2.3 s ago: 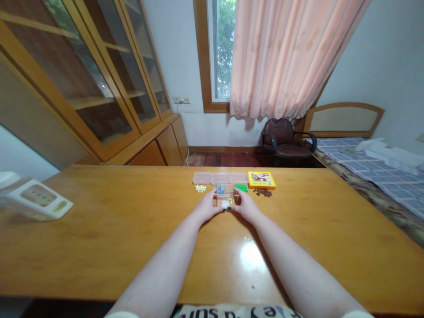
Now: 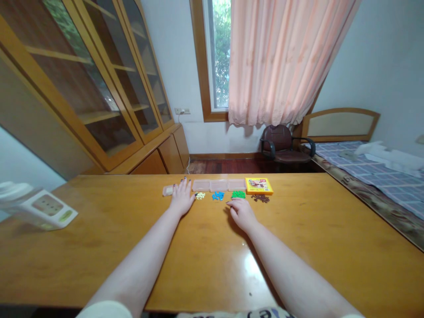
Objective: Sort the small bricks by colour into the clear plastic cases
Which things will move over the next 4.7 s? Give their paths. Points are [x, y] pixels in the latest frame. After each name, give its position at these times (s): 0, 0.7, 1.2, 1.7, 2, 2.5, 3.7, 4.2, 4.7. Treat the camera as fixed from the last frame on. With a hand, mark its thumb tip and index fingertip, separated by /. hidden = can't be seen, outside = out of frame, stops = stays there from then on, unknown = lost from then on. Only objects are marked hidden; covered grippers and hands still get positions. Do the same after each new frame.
clear hinged plastic case: [201, 185] [200, 198] [217, 221] [227, 201] [239, 191] [235, 194] [226, 207] [223, 211] [221, 209]
pile of pale yellow bricks: [199, 195] [203, 207] [198, 222] [211, 234] [218, 234] hidden hidden [221, 237] [221, 237]
left hand: [194, 194]/[190, 182] [201, 211]/[203, 198] [222, 244]/[220, 222] [208, 217]/[207, 203] [224, 223]/[222, 205] [232, 234]/[232, 214] [240, 270]/[249, 240] [220, 222]/[220, 200] [219, 210]/[216, 200]
right hand: [233, 208]/[226, 205] [232, 207]/[226, 205] [225, 222]/[218, 210] [230, 209]/[230, 196] [240, 196]/[243, 189] [235, 199]/[238, 190] [230, 212]/[228, 198] [229, 218]/[225, 203] [225, 210]/[225, 208]

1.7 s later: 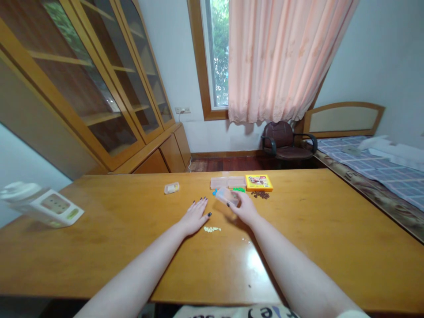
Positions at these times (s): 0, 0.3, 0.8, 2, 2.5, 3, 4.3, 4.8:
clear hinged plastic case: [227, 197] [238, 187] [235, 191] [227, 203] [223, 207] [221, 205] stops
pile of pale yellow bricks: [212, 230] [219, 230] hidden hidden [222, 232] stops
left hand: [209, 214]/[208, 200] [225, 219]/[222, 202] [233, 229]/[232, 210] [240, 263]/[249, 235] [221, 218]/[221, 197] [219, 206]/[217, 196] stops
right hand: [230, 205]/[231, 193] [240, 193]/[243, 186] [236, 196]/[239, 187] [230, 209]/[229, 195] [230, 214]/[225, 200] [225, 207]/[225, 204] [225, 204]/[225, 201] [226, 204]/[224, 197]

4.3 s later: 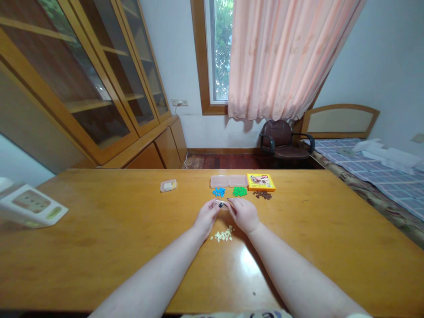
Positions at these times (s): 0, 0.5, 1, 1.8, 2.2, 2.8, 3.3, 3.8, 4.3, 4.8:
left hand: [221, 205]/[219, 199] [222, 206]/[219, 198] [227, 211]/[217, 192] [217, 206]/[214, 188] [217, 205]/[216, 191] [219, 205]/[217, 194] [219, 208]/[216, 197] [217, 210]/[217, 202] [219, 210]/[218, 197] [237, 267]/[228, 234]
right hand: [227, 205]/[226, 201] [228, 205]/[225, 198] [236, 197]/[234, 192] [228, 207]/[226, 193] [230, 204]/[226, 193] [232, 201]/[229, 196] [234, 200]/[237, 191] [235, 199]/[235, 200] [235, 199]/[233, 197] [245, 194]/[244, 199]

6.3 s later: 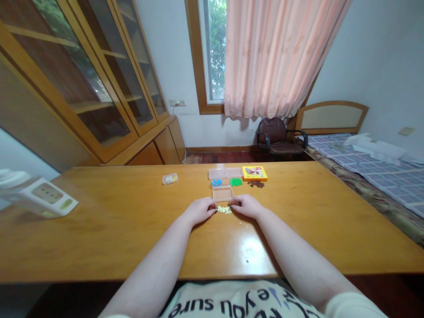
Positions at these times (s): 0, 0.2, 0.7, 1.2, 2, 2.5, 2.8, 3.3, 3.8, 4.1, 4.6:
left hand: [215, 210]/[216, 210] [214, 209]/[214, 209] [214, 208]/[215, 207] [213, 208]/[214, 209] [213, 209]/[214, 209] [215, 196]/[216, 195] [216, 203]/[217, 204] [217, 208]/[218, 209] [219, 207]/[220, 206] [220, 208]/[220, 209] [218, 199]/[218, 199]
right hand: [233, 207]/[229, 206] [233, 207]/[229, 206] [233, 207]/[228, 207] [233, 208]/[228, 209] [232, 199]/[229, 197] [224, 206]/[220, 204] [222, 209]/[219, 209] [226, 203]/[225, 204] [230, 201]/[228, 202] [231, 205]/[227, 205] [231, 205]/[229, 207]

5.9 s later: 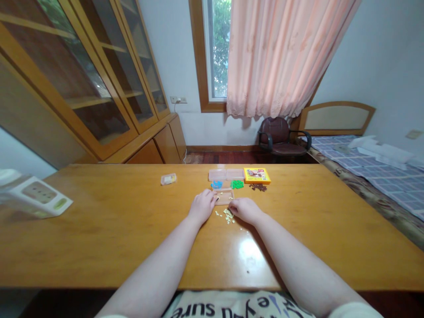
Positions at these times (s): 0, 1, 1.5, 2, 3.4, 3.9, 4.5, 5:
left hand: [216, 199]/[217, 198] [216, 208]/[216, 209] [215, 211]/[217, 212] [216, 213]/[216, 214] [218, 214]/[218, 214] [215, 201]/[217, 200] [221, 215]/[222, 216] [221, 213]/[221, 214]
right hand: [232, 209]/[231, 211] [229, 211]/[224, 210] [229, 211]/[225, 211] [231, 210]/[226, 211] [233, 200]/[231, 199] [232, 207]/[230, 208] [233, 212]/[233, 214] [233, 203]/[231, 200]

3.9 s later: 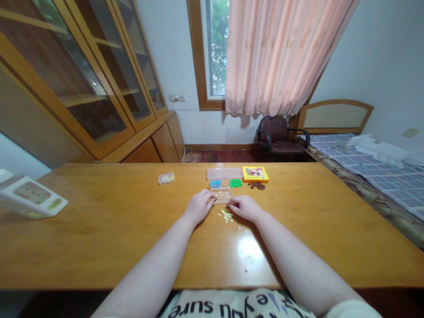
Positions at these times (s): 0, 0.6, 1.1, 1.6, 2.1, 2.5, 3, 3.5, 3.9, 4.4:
left hand: [214, 201]/[215, 199] [220, 215]/[220, 215] [219, 212]/[219, 213] [220, 210]/[222, 209] [220, 209]/[220, 210] [214, 198]/[215, 196] [223, 215]/[224, 214] [215, 199]/[216, 198] [220, 209]/[221, 208] [222, 216]/[224, 216]

